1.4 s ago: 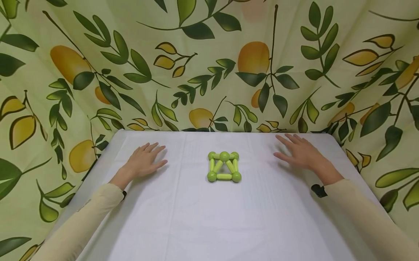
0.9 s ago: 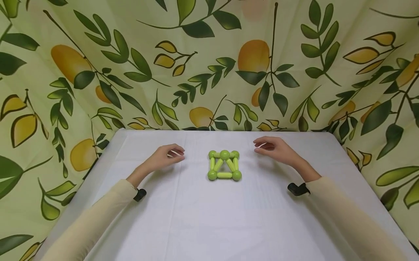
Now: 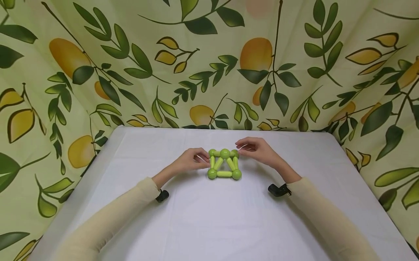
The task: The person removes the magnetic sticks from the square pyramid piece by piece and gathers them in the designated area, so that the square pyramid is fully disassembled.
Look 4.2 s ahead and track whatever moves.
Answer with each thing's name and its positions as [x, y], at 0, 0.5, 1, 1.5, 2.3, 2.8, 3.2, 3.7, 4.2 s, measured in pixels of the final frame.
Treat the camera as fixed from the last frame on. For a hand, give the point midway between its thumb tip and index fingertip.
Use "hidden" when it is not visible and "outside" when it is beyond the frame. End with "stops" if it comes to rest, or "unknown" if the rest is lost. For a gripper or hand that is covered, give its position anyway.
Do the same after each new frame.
green magnetic ball: [225, 154] [225, 154] [225, 153] [225, 154] [225, 153] [227, 146] [236, 145] [247, 144] [252, 141]
left hand: [211, 163] [219, 168] stops
right hand: [240, 149] [229, 153] [225, 156] [225, 157] [225, 157] [227, 149] [236, 148] [249, 146] [254, 141]

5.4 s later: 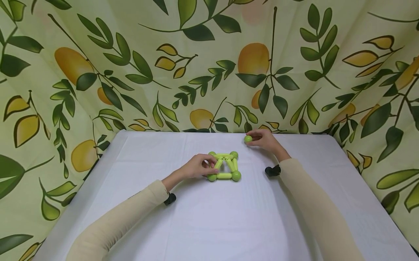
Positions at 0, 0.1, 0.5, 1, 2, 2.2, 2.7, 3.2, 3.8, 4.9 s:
light green magnetic stick: [230, 165] [230, 165] [230, 165] [230, 165] [230, 165] [230, 165] [230, 165] [231, 159] [230, 159] [248, 154]
right hand: [250, 140] [250, 140] [250, 140] [255, 140] [262, 152] [258, 154] [243, 161] [235, 163] [233, 164] [251, 157]

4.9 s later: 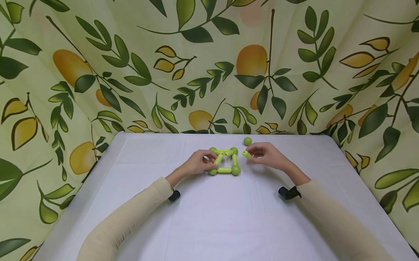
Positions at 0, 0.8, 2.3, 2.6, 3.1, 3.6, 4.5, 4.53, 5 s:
light green magnetic stick: [247, 154] [284, 155] [293, 157] stops
right hand: [250, 158] [289, 158] [290, 151] [274, 153] [249, 155] [239, 155] [230, 155] stops

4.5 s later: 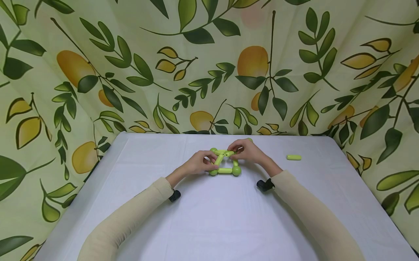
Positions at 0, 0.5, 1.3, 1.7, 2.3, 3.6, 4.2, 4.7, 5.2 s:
light green magnetic stick: [229, 153] [230, 150] [230, 147] [230, 145] [231, 144] [244, 147] [261, 154] [278, 158] [293, 165]
right hand: [231, 155] [231, 153] [232, 151] [232, 150] [233, 149] [248, 151] [267, 157] [283, 161] [298, 167]

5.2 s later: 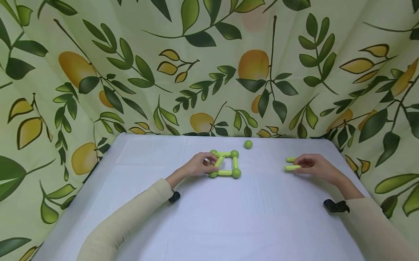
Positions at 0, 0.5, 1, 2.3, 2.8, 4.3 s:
left hand: [220, 168] [220, 168] [220, 168] [219, 168] [218, 168] [211, 167]
right hand: [298, 170] [304, 171] [304, 172] [262, 159] [246, 158] [220, 157]

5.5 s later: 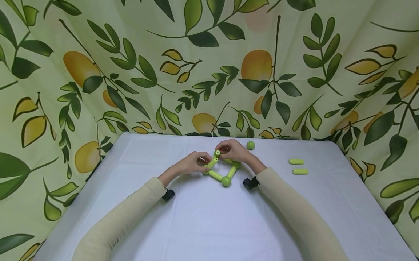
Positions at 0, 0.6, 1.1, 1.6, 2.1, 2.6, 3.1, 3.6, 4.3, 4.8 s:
light green magnetic stick: [217, 153] [218, 147] [219, 146] [219, 144] [230, 145] [241, 150] [256, 155] [277, 159] [312, 158] [317, 161]
right hand: [218, 156] [219, 152] [219, 151] [220, 149] [231, 151] [244, 154] [258, 159] [282, 161] [319, 161] [326, 162]

